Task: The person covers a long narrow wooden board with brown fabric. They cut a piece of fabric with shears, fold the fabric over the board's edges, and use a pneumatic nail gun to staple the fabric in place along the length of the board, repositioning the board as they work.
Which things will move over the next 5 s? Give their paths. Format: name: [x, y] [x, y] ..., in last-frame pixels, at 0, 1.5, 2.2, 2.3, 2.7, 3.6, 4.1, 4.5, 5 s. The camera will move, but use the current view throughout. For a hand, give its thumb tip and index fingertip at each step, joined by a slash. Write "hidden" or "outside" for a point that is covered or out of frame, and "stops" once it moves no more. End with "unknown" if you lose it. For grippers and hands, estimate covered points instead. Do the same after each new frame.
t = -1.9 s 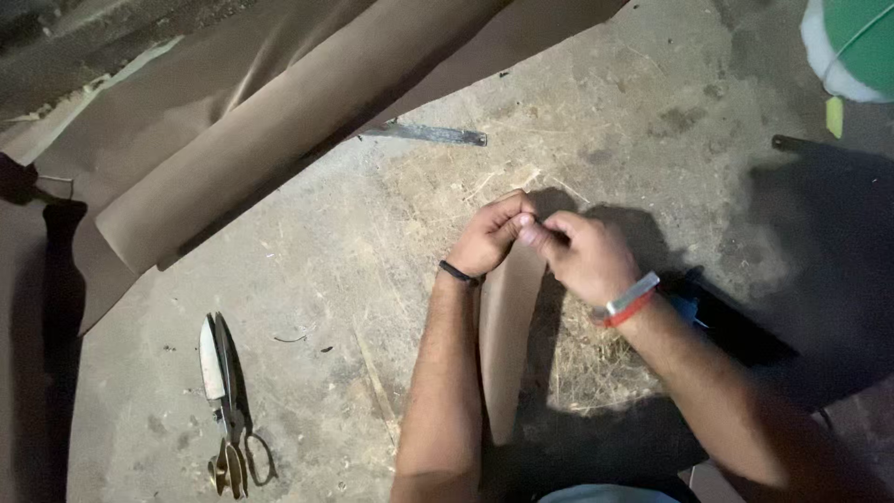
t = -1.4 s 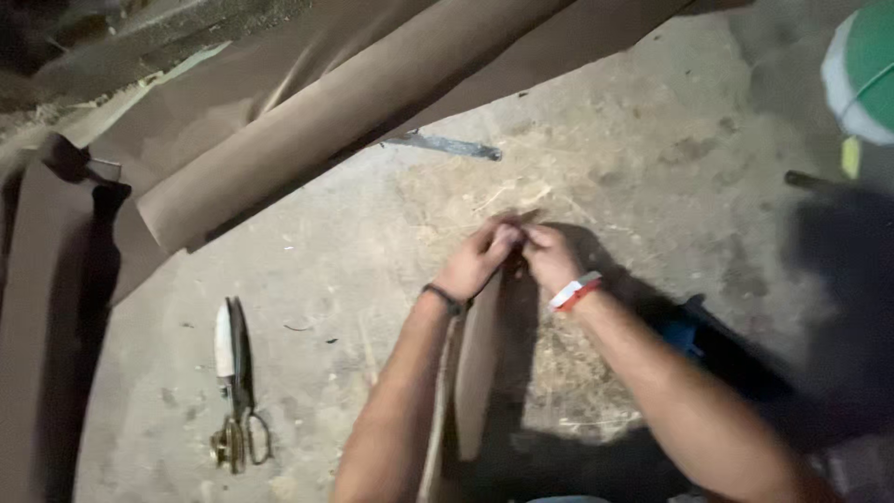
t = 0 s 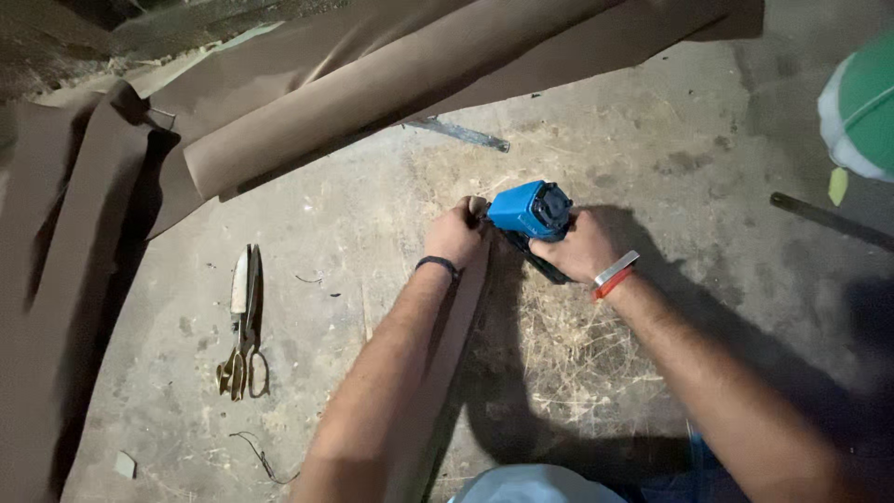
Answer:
long board wrapped in brown fabric: [450, 356] [420, 362] [441, 254] [445, 244] [484, 218] [517, 245] [513, 242] [529, 214] [537, 204]
blue pneumatic staple gun: [534, 224] [614, 283] [609, 272] [607, 267] [600, 299] stops
left hand: [482, 222]/[475, 206] [414, 366]/[389, 353] [304, 355]/[275, 342] [225, 403]/[188, 408] [313, 392]/[290, 387] [373, 378]/[372, 344] [383, 366]/[375, 348] [371, 358]/[369, 344] [385, 342]/[392, 308]
right hand: [534, 244]/[545, 242] [591, 309]/[601, 259] [599, 293]/[598, 245] [601, 292]/[600, 241] [531, 345]/[522, 323] [358, 363]/[358, 353] [389, 356]/[390, 343] [371, 331]/[379, 344] [391, 353]/[397, 355]

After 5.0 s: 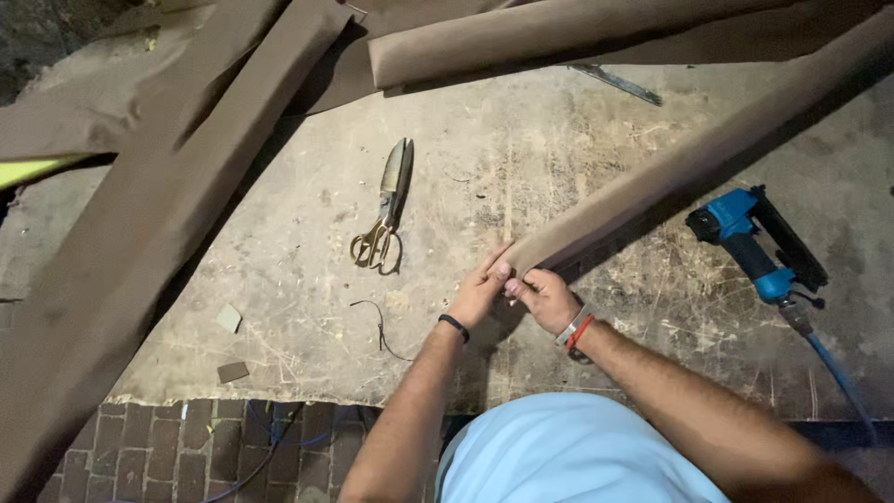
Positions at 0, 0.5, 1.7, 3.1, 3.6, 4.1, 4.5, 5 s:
long board wrapped in brown fabric: [705, 151] [702, 158] [691, 154] [637, 226] [564, 232] [544, 230] [541, 270] [527, 278]
blue pneumatic staple gun: [751, 245] [751, 245] [563, 295] [667, 316] [755, 318] [799, 296] [805, 290] [810, 295]
left hand: [507, 268]/[510, 245] [514, 282]/[514, 240] [518, 272]/[519, 227] [394, 358]/[399, 333] [494, 307]/[483, 294] [642, 218]/[643, 214] [600, 281]/[601, 274] [644, 295]/[637, 291]
right hand: [508, 282]/[508, 289] [671, 269]/[709, 240] [563, 318]/[577, 312] [645, 336]/[663, 334] [726, 335]/[747, 352] [760, 319]/[773, 328] stops

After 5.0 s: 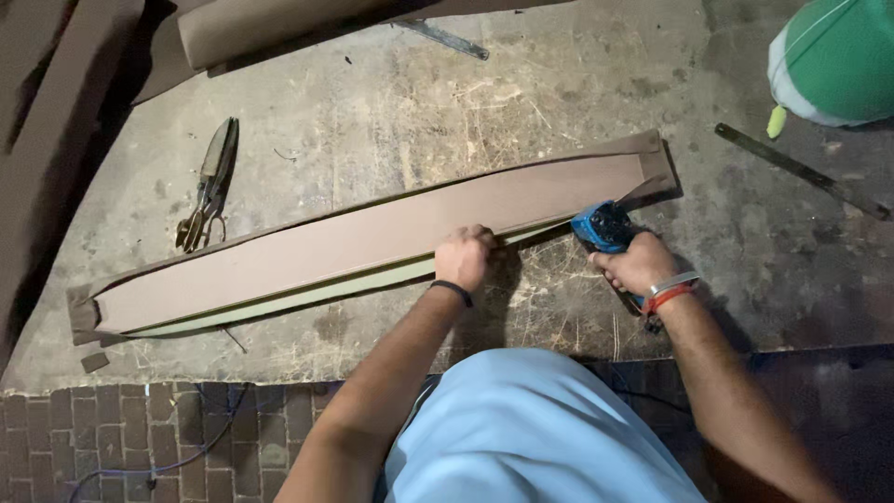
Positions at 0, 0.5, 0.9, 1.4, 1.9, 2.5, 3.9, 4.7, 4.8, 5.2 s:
long board wrapped in brown fabric: [377, 243] [374, 234] [372, 234] [366, 243] [368, 237] [358, 229] [373, 231] [382, 239] [383, 236] [365, 244]
blue pneumatic staple gun: [612, 240] [612, 235] [611, 237] [546, 236] [539, 225] [345, 242] [285, 305] [500, 293] [510, 290] [570, 271]
left hand: [492, 250]/[489, 245] [495, 228]/[498, 217] [491, 213]/[496, 201] [497, 215]/[499, 206] [470, 220]/[471, 208] [302, 295]/[297, 284] [315, 283]/[311, 281] [387, 279]/[392, 258] [401, 271]/[408, 254] [397, 223]/[394, 200]
right hand: [592, 258]/[607, 270] [599, 256]/[613, 266] [602, 259]/[618, 271] [557, 262]/[569, 260] [549, 249]/[561, 233] [388, 260]/[407, 256] [351, 316]/[353, 292] [518, 316]/[539, 305] [530, 309]/[547, 288] [561, 296]/[588, 253]

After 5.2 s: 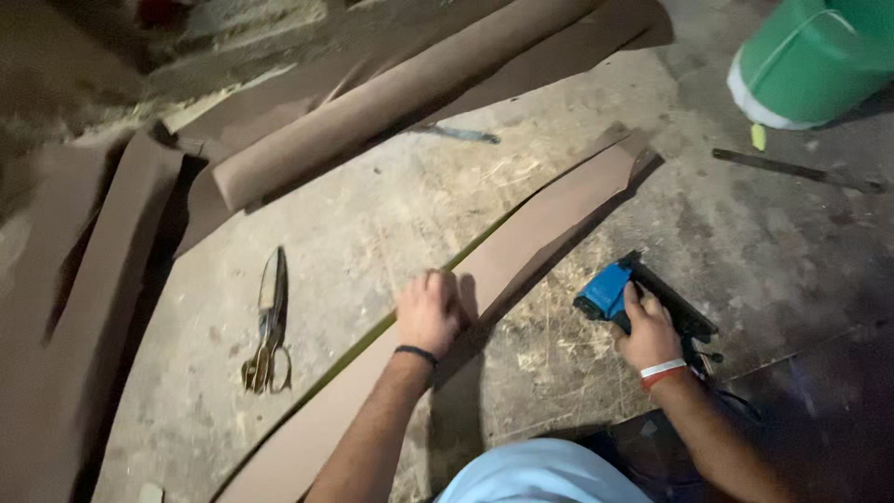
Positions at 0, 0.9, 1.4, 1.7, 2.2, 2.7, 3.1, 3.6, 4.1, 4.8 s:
long board wrapped in brown fabric: [426, 328] [499, 297] [517, 278] [482, 297] [476, 277] [465, 288] [461, 297] [458, 297] [459, 295] [482, 296]
blue pneumatic staple gun: [631, 300] [634, 280] [634, 280] [634, 280] [634, 280] [642, 308] [612, 245] [551, 166] [543, 196] [595, 230]
left hand: [451, 300]/[443, 280] [500, 309]/[482, 282] [497, 324]/[497, 263] [504, 262]/[487, 230] [508, 199]/[495, 172] [492, 212]/[482, 161] [494, 212]/[486, 162] [490, 216]/[482, 166] [486, 224]/[482, 161] [477, 276]/[470, 248]
right hand: [618, 328]/[631, 280] [564, 221]/[559, 232] [594, 193]/[574, 196] [548, 175]/[535, 180] [516, 173]/[507, 180] [580, 334]/[613, 299] [593, 267]/[608, 274] [534, 189]/[550, 192] [537, 217]/[555, 214] [519, 227]/[504, 233]

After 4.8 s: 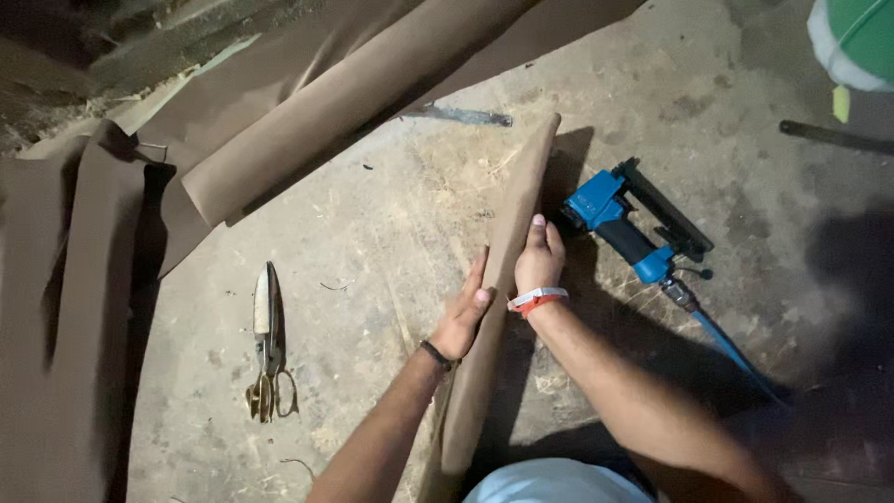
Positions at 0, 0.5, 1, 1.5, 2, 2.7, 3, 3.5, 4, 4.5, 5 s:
long board wrapped in brown fabric: [496, 300] [481, 298] [471, 309] [456, 314] [457, 314] [488, 289] [485, 294] [467, 282] [456, 287] stops
blue pneumatic staple gun: [631, 224] [631, 224] [626, 212] [558, 201] [545, 236] [621, 251] [621, 251] [621, 251] [603, 233] [543, 214] [530, 249]
left hand: [490, 285]/[481, 245] [510, 238]/[491, 189] [492, 243]/[480, 181] [485, 245]/[474, 181] [483, 250]/[470, 177] [521, 210]/[501, 168] [476, 298]/[469, 261] [486, 267]/[465, 214] [473, 270]/[465, 201] [467, 268]/[459, 200] [465, 268]/[456, 198]
right hand: [538, 217]/[521, 222] [516, 204]/[505, 215] [601, 240]/[638, 177] [556, 231]/[560, 230] [542, 263]/[550, 261] [521, 233]/[503, 241] [525, 220]/[508, 227] [495, 214]/[491, 231] [591, 258]/[622, 211] [535, 237]/[541, 237] [526, 275]/[538, 268]

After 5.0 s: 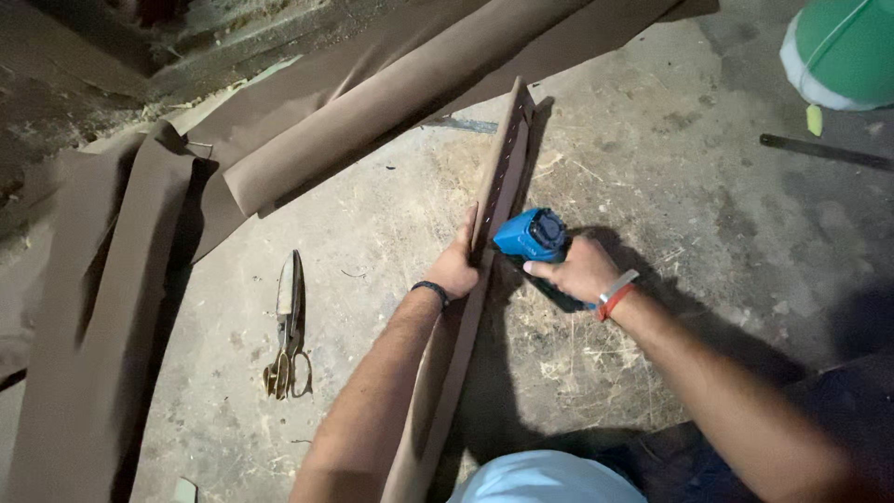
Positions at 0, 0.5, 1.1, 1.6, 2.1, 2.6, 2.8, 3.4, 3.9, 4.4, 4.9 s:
long board wrapped in brown fabric: [468, 286] [522, 270] [508, 252] [494, 269] [490, 270] [490, 271] [488, 274] [523, 238] [513, 262] [508, 252] [499, 257]
blue pneumatic staple gun: [536, 246] [632, 259] [632, 259] [629, 256] [586, 229] [557, 246] [550, 262] [642, 280] [642, 280] [642, 280] [637, 271]
left hand: [476, 267]/[469, 201] [547, 237]/[527, 195] [533, 252]/[514, 209] [503, 275]/[495, 213] [493, 269]/[492, 211] [489, 271]/[489, 208] [489, 274]/[488, 208] [536, 242]/[521, 185] [489, 311]/[486, 280] [519, 264]/[504, 220] [501, 267]/[494, 209]
right hand: [532, 271]/[544, 266] [549, 253]/[533, 265] [538, 233]/[524, 235] [570, 271]/[599, 237] [571, 244]/[580, 247] [547, 267]/[555, 265] [542, 280]/[550, 270] [553, 282]/[553, 278] [541, 243]/[525, 252] [526, 231]/[517, 243] [605, 290]/[642, 239]

